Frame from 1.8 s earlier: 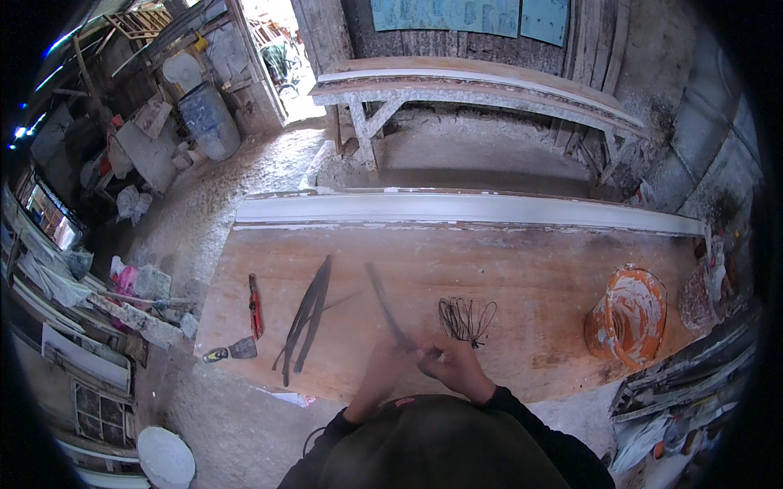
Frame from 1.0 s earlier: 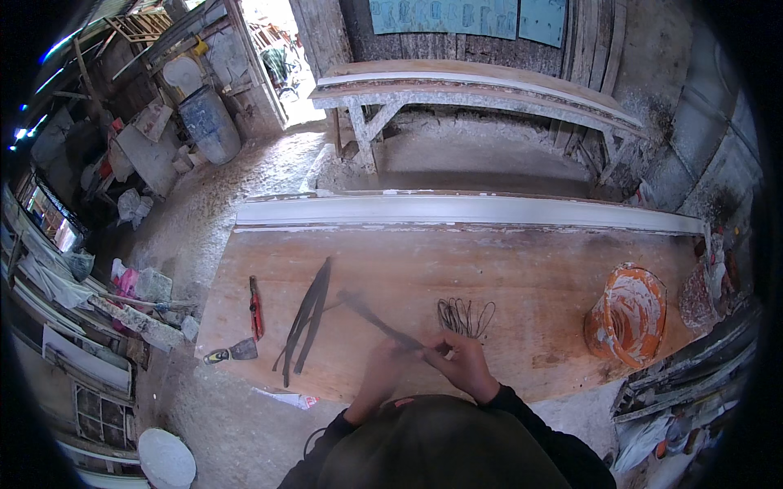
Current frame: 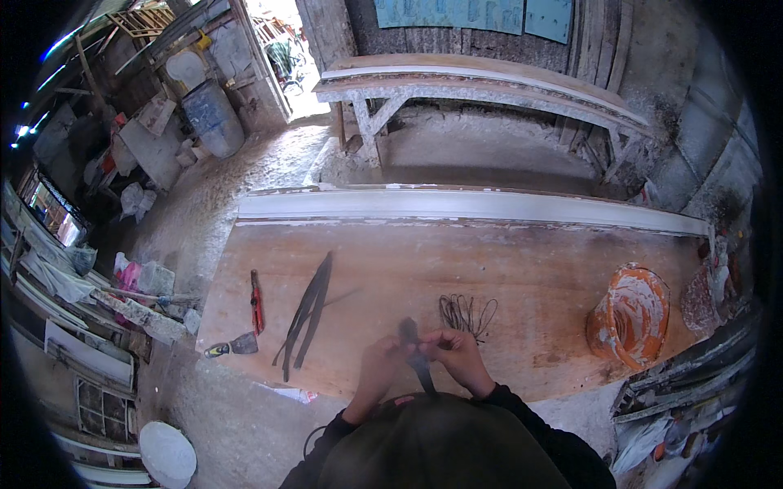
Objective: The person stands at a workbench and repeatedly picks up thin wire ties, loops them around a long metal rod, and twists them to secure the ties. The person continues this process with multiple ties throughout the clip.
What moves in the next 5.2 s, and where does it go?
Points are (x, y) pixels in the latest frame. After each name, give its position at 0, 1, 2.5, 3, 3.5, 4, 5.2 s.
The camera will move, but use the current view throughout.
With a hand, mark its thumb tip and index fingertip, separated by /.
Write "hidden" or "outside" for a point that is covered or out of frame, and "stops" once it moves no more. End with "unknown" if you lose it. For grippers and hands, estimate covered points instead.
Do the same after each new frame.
thin black tie strip: (415, 351) (402, 349) (402, 347) (405, 348) (408, 343) (258, 353) (405, 350)
left hand: (409, 349)/(409, 346) (371, 354)/(373, 345) (400, 357)/(397, 352) (401, 354)/(401, 350) (405, 359)/(408, 351) (238, 355)/(245, 344) (395, 359)/(393, 355)
right hand: (424, 347)/(421, 343) (417, 345)/(423, 340) (409, 352)/(406, 352) (411, 353)/(413, 348) (410, 356)/(411, 346) (429, 340)/(433, 335) (407, 358)/(412, 354)

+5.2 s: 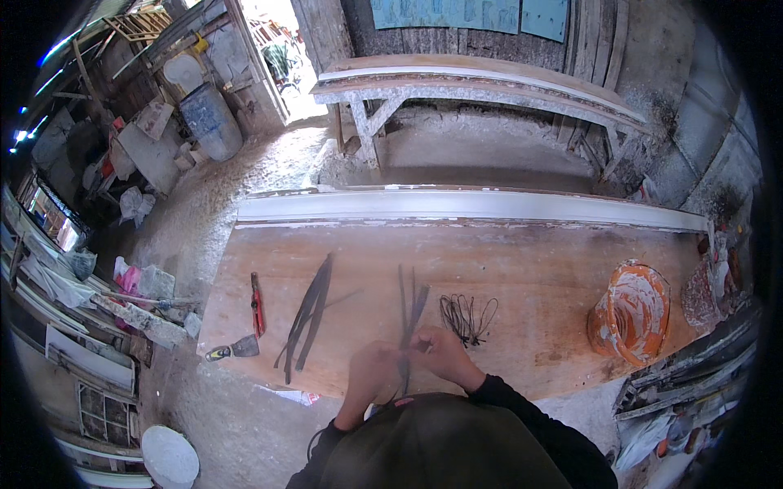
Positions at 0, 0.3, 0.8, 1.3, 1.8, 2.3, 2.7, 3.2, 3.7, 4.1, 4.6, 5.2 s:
thin black tie strip: (406, 346) (406, 345) (406, 348) (407, 347) (351, 363) (367, 340) (412, 347) (402, 349) (415, 339) (422, 334) (398, 324) (395, 323)
left hand: (396, 355)/(394, 351) (400, 353)/(400, 348) (401, 352)/(401, 347) (402, 356)/(405, 351) (241, 362)/(247, 360) (321, 353)/(319, 350) (378, 370)/(377, 367) (357, 368)/(359, 358) (359, 364)/(362, 359) (362, 355)/(361, 350) (401, 341)/(405, 339) (402, 342)/(406, 339)
right hand: (408, 354)/(413, 350) (410, 353)/(417, 347) (410, 354)/(417, 346) (412, 345)/(418, 340) (434, 331)/(443, 327) (420, 319)/(423, 310) (442, 302)/(440, 284) (465, 326)/(455, 325) (500, 305)/(493, 294) (500, 300)/(495, 287) (416, 342)/(413, 337) (412, 343)/(410, 338)

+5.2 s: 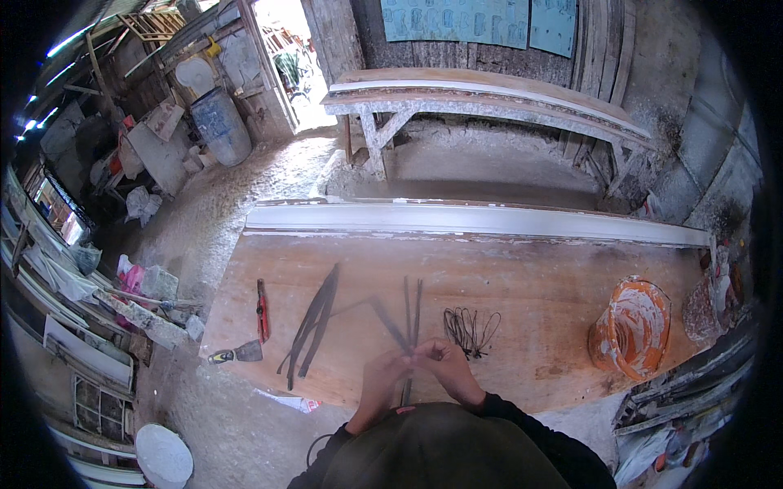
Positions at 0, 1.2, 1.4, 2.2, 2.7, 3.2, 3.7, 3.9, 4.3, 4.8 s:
thin black tie strip: (400, 339) (394, 349) (389, 350) (388, 353) (398, 354) (412, 343) (424, 347) (424, 355) (424, 354) (416, 365)
left hand: (406, 358)/(410, 355) (408, 361)/(411, 360) (402, 360)/(403, 360) (401, 366)/(399, 367) (408, 371)/(396, 369) (411, 366)/(407, 362) (413, 363)/(413, 359) (412, 365)/(413, 360) (407, 364)/(403, 359) (412, 370)/(410, 366)
right hand: (415, 358)/(414, 354) (423, 356)/(421, 354) (417, 362)/(413, 359) (414, 365)/(407, 368) (415, 363)/(410, 368) (421, 358)/(418, 360) (420, 364)/(425, 361) (418, 368)/(420, 363) stops

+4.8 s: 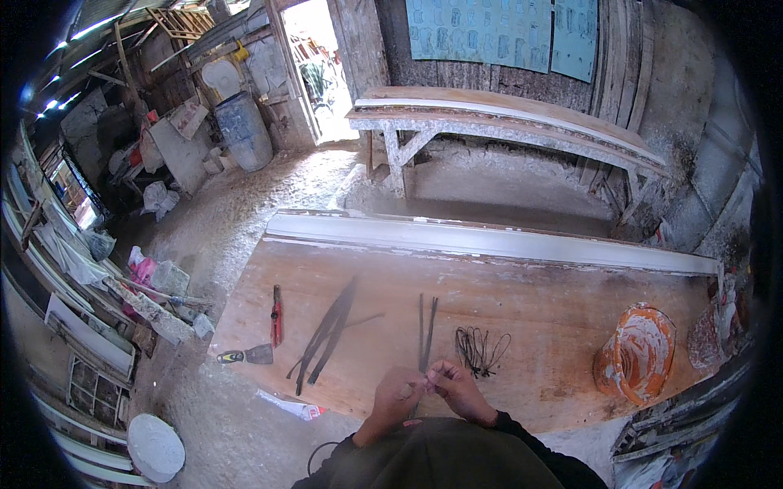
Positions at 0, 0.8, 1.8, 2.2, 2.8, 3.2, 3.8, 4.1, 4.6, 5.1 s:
left hand: (423, 383)/(421, 379) (418, 379)/(412, 375) (433, 381)/(432, 378) (427, 380)/(429, 375) (426, 378)/(425, 371) (429, 378)/(427, 374) (429, 379)/(429, 379) (409, 374)/(409, 378) (425, 394)/(428, 385) (419, 394)/(427, 387)
right hand: (431, 375)/(429, 377) (429, 380)/(428, 374) (440, 379)/(438, 380) (439, 378)/(434, 380) (435, 378)/(431, 376) (435, 378)/(434, 376) (430, 383)/(425, 378) (426, 384)/(421, 381) (429, 391)/(432, 380) (430, 391)/(438, 388)

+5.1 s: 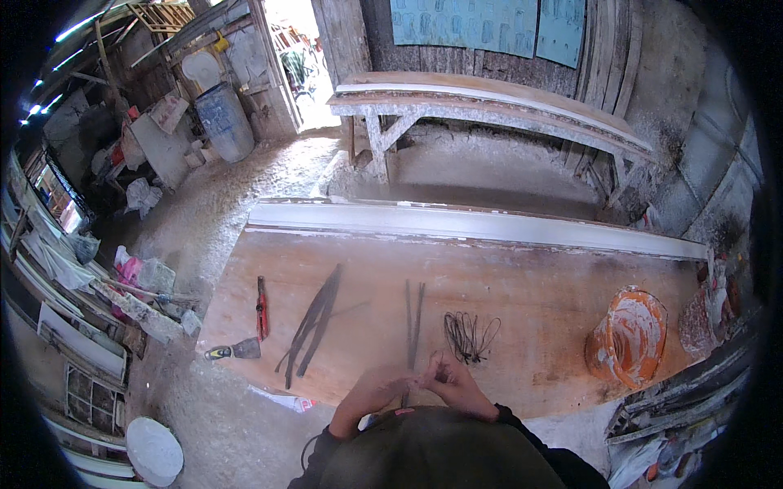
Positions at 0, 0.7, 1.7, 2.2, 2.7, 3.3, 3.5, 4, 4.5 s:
thin black tie strip: (418, 378) (423, 371) (428, 368) (424, 366) (438, 377) (418, 376) (421, 375) (436, 363) (427, 363)
left hand: (409, 383)/(417, 376) (428, 390)/(425, 364) (424, 374)/(420, 377) (402, 367)/(400, 366) (431, 397)/(426, 396) (392, 360)/(389, 358) (400, 364)/(398, 361) (426, 381)/(424, 381) (405, 373)/(399, 370)
right hand: (421, 380)/(429, 376) (430, 368)/(428, 360) (429, 366)/(427, 358) (448, 364)/(436, 357) (444, 361)/(448, 350) (440, 385)/(431, 384) (442, 391)/(435, 385) (447, 362)/(450, 362) (445, 367)/(445, 364)

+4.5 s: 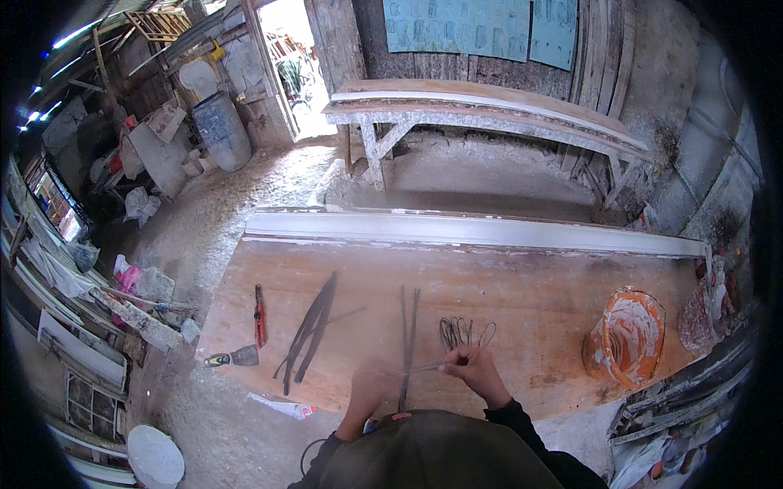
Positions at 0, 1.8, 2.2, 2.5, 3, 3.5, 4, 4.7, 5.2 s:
thin black tie strip: (422, 368) (408, 388) (425, 370) (438, 374) (409, 380) (412, 380) (442, 374) (425, 368) (432, 363)
left hand: (401, 378)/(395, 375) (389, 372)/(388, 370) (415, 376)/(416, 375) (435, 401)/(432, 408) (390, 359)/(386, 358) (395, 363)/(394, 362) (432, 396)/(430, 405) (391, 370)/(392, 368) (380, 368)/(383, 372)
right hand: (441, 371)/(440, 369) (425, 406)/(419, 403) (430, 378)/(434, 378) (435, 357)/(434, 352) (423, 390)/(423, 387) (425, 392)/(426, 389) (439, 354)/(439, 349) (444, 369)/(442, 368) (450, 357)/(451, 361)

